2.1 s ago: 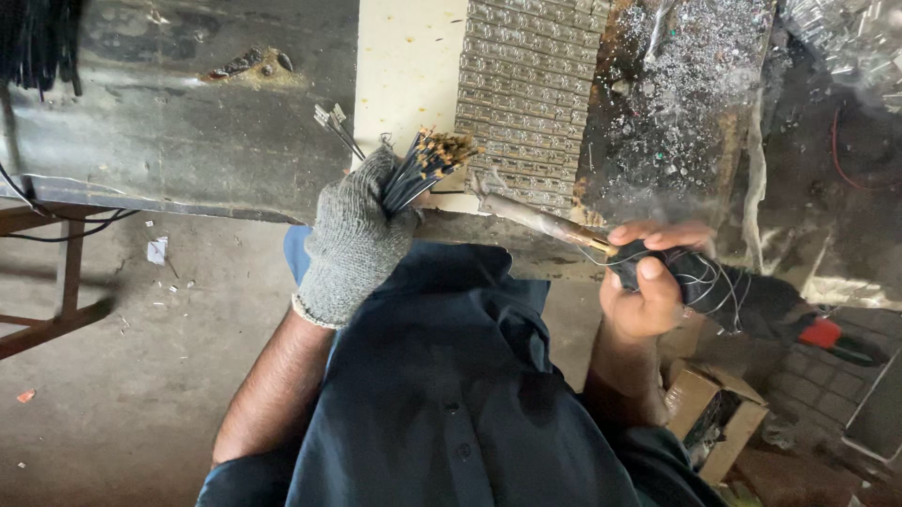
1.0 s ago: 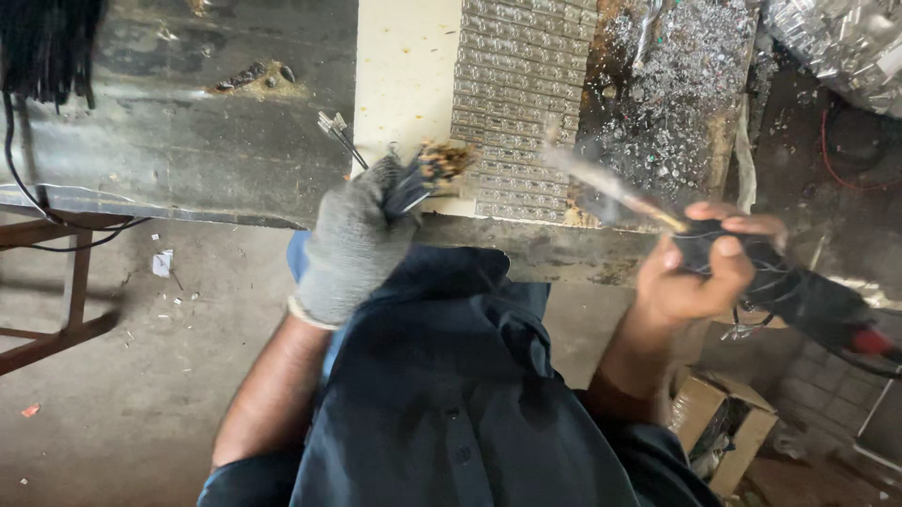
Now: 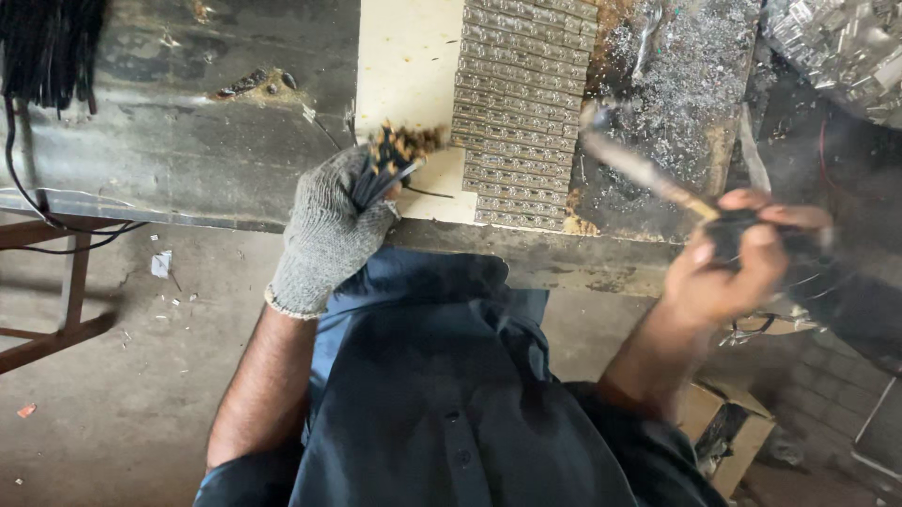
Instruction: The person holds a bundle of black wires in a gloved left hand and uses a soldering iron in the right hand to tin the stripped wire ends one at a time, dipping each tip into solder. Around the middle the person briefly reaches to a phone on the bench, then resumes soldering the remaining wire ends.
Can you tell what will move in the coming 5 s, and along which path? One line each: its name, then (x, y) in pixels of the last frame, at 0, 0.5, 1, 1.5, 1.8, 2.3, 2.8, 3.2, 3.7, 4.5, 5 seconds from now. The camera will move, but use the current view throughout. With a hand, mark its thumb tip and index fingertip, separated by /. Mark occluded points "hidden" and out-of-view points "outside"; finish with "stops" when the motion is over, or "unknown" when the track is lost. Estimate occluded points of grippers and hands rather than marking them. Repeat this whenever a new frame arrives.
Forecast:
bundle of black wires: (372, 187) (390, 183) (403, 182) (397, 180) (299, 169) (361, 182) (373, 172) (392, 169) (409, 165) (242, 158) (361, 179)
soldering iron with black wrapped handle: (754, 239) (651, 268) (622, 280) (697, 261) (788, 228) (770, 188) (680, 257) (652, 247) (625, 263) (800, 241) (763, 180)
left hand: (391, 198)/(390, 161) (406, 199)/(385, 150) (410, 209)/(393, 151) (401, 201)/(397, 154) (326, 169)/(313, 133) (389, 192)/(385, 170) (401, 178)/(393, 148) (408, 177)/(399, 149) (417, 192)/(399, 146) (280, 119)/(267, 97) (393, 181)/(401, 166)
right hand: (750, 226)/(770, 222) (639, 255)/(645, 235) (585, 275)/(608, 258) (663, 243)/(695, 251) (790, 215)/(807, 204) (769, 174)/(791, 163) (656, 240)/(663, 250) (642, 236)/(649, 214) (591, 256)/(617, 236) (816, 229)/(835, 214) (756, 160)/(784, 152)

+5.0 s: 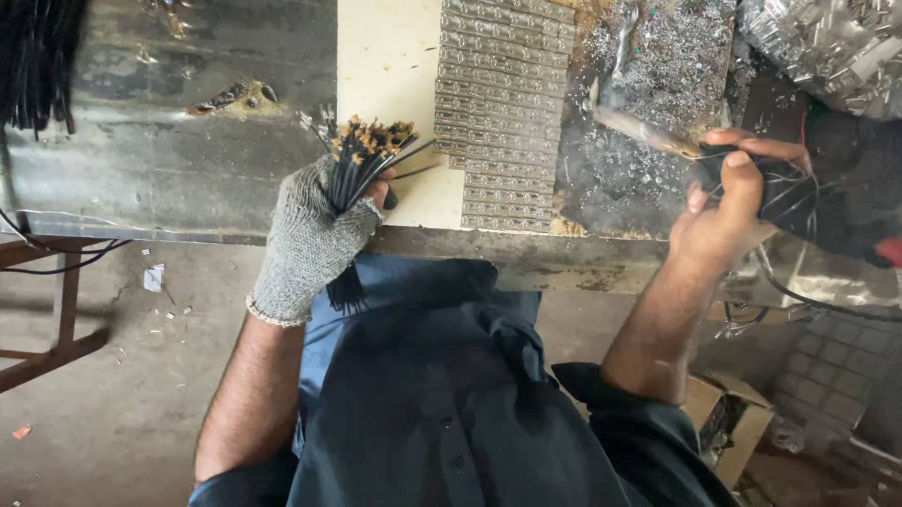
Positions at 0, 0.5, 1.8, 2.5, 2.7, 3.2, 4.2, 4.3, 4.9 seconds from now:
bundle of black wires: (347, 189) (376, 163) (372, 165) (349, 220) (365, 229) (382, 218) (404, 223) (403, 223) (286, 192)
soldering iron with black wrapped handle: (747, 175) (666, 235) (706, 233) (747, 170) (760, 212) (659, 290) (657, 298) (683, 292) (750, 248)
left hand: (380, 189)/(387, 174) (398, 175)/(389, 145) (386, 179)/(376, 130) (380, 221)/(382, 191) (391, 234)/(393, 210) (408, 224)/(400, 196) (417, 233)/(409, 209) (417, 233)/(409, 203) (311, 191)/(290, 153)
right hand: (739, 155)/(767, 146) (663, 221)/(664, 204) (700, 222)/(716, 202) (742, 148)/(766, 137) (756, 204)/(771, 192) (651, 279)/(654, 261) (618, 282)/(650, 291) (688, 279)/(692, 258) (768, 237)/(779, 212)

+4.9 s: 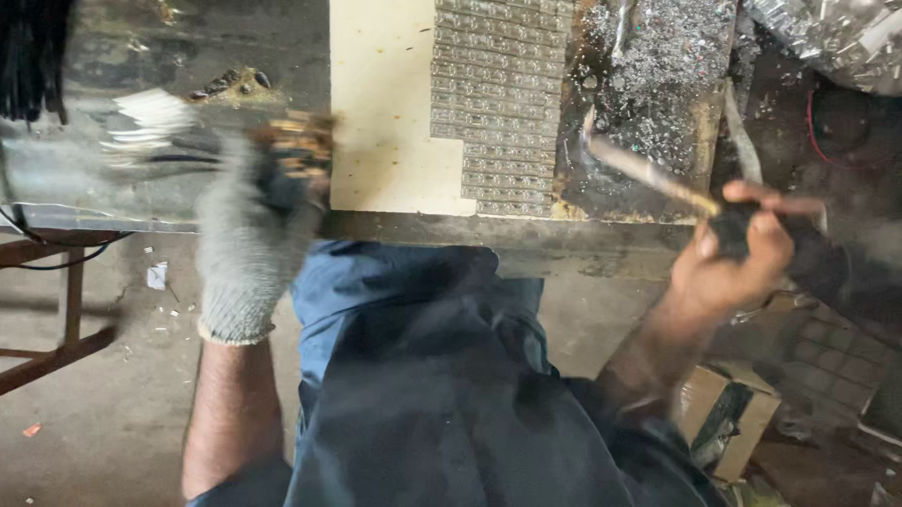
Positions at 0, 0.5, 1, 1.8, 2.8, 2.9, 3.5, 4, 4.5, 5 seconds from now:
bundle of black wires: (282, 183) (360, 215) (385, 196) (399, 194) (357, 198) (363, 194) (372, 188) (390, 174) (408, 172) (413, 166)
soldering iron with black wrapped handle: (754, 231) (758, 162) (678, 267) (640, 280) (755, 160) (748, 156) (715, 236) (666, 258) (650, 253) (631, 270)
left hand: (306, 181)/(284, 143) (387, 216)/(386, 190) (401, 216)/(394, 172) (413, 212)/(403, 176) (382, 205)/(392, 171) (379, 206)/(367, 160) (389, 209)/(380, 161) (406, 187)/(394, 141) (418, 190)/(402, 154) (416, 190)/(399, 143)
right hand: (772, 219)/(783, 193) (764, 144)/(777, 129) (656, 259)/(665, 270) (621, 267)/(638, 244) (752, 144)/(775, 132) (745, 140)/(763, 131) (722, 221)/(730, 208) (654, 245)/(661, 222) (638, 244)/(643, 225) (606, 256)/(624, 238)

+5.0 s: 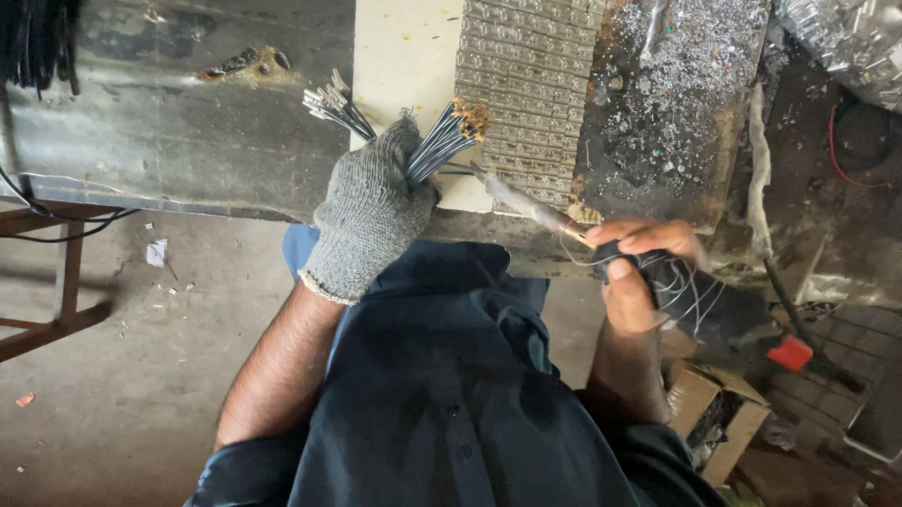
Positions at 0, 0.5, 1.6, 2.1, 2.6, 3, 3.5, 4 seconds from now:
bundle of black wires: (428, 155) (418, 158) (398, 153) (423, 154) (435, 151) (434, 148) (181, 114) (371, 151)
soldering iron with black wrapped handle: (641, 273) (760, 226) (779, 159) (692, 236) (659, 248) (695, 242) (820, 221) (774, 160)
left hand: (430, 180)/(415, 131) (425, 177)/(414, 144) (415, 172)/(417, 143) (437, 171)/(422, 145) (440, 169)/(426, 130) (440, 175)/(422, 124) (247, 96)/(236, 51) (407, 165)/(405, 142)
right hand: (617, 258)/(637, 241) (784, 212)/(793, 199) (781, 142)/(799, 139) (685, 223)/(706, 207) (633, 226)/(667, 219) (688, 236)/(708, 222) (840, 206)/(838, 190) (778, 138)/(805, 128)

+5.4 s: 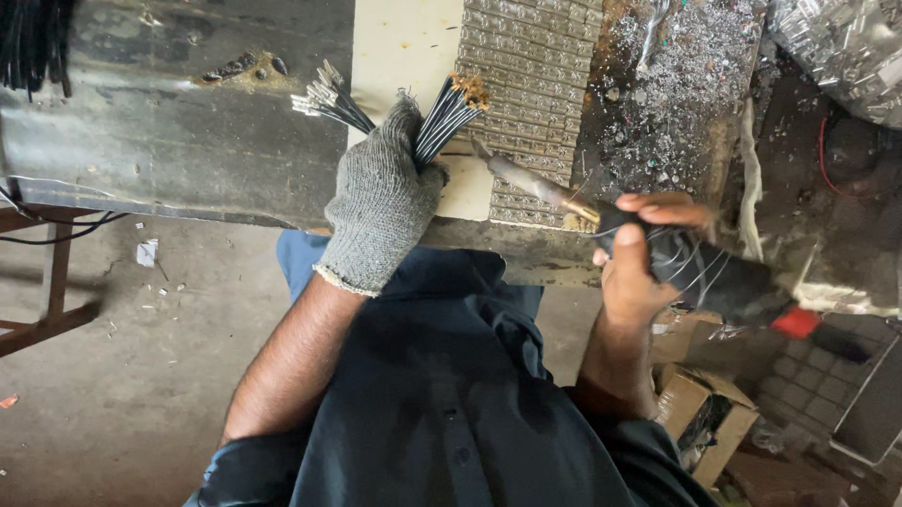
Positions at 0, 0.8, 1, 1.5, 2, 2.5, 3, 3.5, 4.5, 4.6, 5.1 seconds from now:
bundle of black wires: (434, 137) (418, 138) (162, 113) (356, 183) (370, 113) (395, 113) (405, 112) (404, 111) (368, 127) (374, 121) (402, 110)
soldering iron with black wrapped handle: (645, 245) (741, 241) (811, 235) (769, 152) (695, 191) (649, 182) (594, 249) (689, 223) (773, 182) (771, 199) (663, 201)
left hand: (437, 171)/(416, 112) (424, 158)/(404, 105) (257, 94)/(239, 56) (396, 188)/(391, 165) (390, 126)/(391, 97) (403, 132)/(383, 82) (413, 143)/(389, 82) (408, 141)/(385, 83) (402, 146)/(401, 134) (405, 141)/(418, 123) (419, 134)/(409, 84)
right hand: (623, 223)/(654, 215) (758, 228)/(771, 214) (834, 218)/(819, 207) (775, 129)/(802, 124) (696, 174)/(715, 162) (638, 166)/(649, 151) (562, 229)/(596, 214) (700, 208)/(717, 194) (779, 154)/(791, 151) (778, 177)/(798, 167) (656, 186)/(672, 173)

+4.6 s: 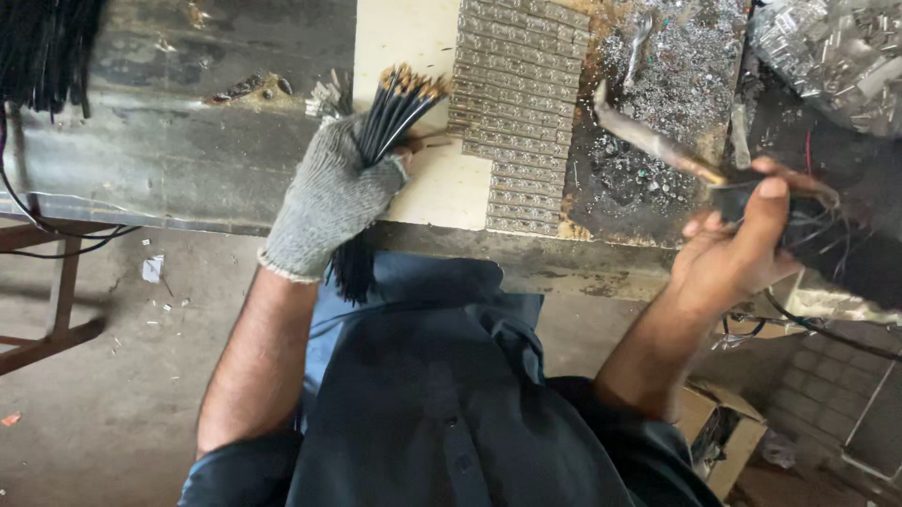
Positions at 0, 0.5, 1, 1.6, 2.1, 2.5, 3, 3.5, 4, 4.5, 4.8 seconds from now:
bundle of black wires: (378, 138) (404, 127) (422, 127) (417, 122) (227, 106) (370, 144) (403, 125) (422, 128) (424, 125) (306, 121) (355, 160)
soldering iron with black wrapped handle: (764, 207) (658, 211) (621, 244) (672, 245) (784, 237) (753, 182) (719, 228) (654, 221) (687, 232) (760, 238) (771, 202)
left hand: (407, 156)/(419, 140) (420, 150)/(410, 103) (431, 156)/(404, 99) (421, 148)/(403, 102) (290, 121)/(269, 68) (397, 160)/(399, 145) (423, 149)/(416, 126) (435, 150)/(413, 102) (433, 151)/(413, 100) (337, 116)/(338, 74) (386, 175)/(396, 137)
right hand: (770, 186)/(789, 176) (650, 196)/(666, 183) (593, 216)/(625, 206) (675, 230)/(696, 218) (799, 223)/(810, 211) (752, 158)/(785, 152) (725, 210)/(735, 201) (640, 203)/(658, 192) (692, 217)/(705, 203) (780, 219)/(792, 208) (781, 179)/(798, 176)

